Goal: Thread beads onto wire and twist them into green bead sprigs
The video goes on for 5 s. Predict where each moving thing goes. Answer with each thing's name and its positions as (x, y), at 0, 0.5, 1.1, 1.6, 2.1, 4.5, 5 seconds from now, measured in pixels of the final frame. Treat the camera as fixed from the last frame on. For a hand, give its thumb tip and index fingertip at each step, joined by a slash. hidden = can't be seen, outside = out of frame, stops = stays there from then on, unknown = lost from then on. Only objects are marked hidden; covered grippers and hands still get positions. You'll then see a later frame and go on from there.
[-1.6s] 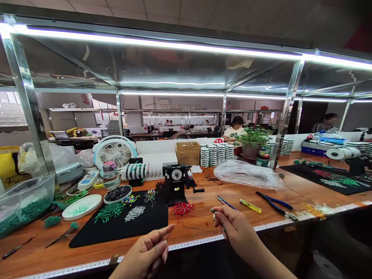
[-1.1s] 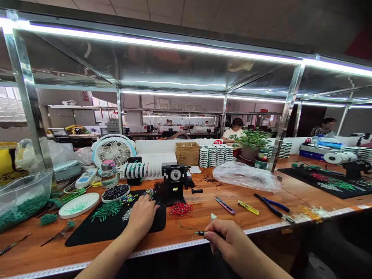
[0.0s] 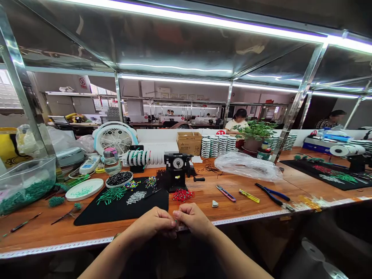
thin wire with green beads: (176, 220) (184, 214) (188, 209) (189, 209) (189, 208) hidden hidden
right hand: (173, 213)/(180, 223) (180, 204)/(186, 216) (186, 198)/(191, 208) (189, 197)/(192, 206) (189, 195)/(192, 205) unknown

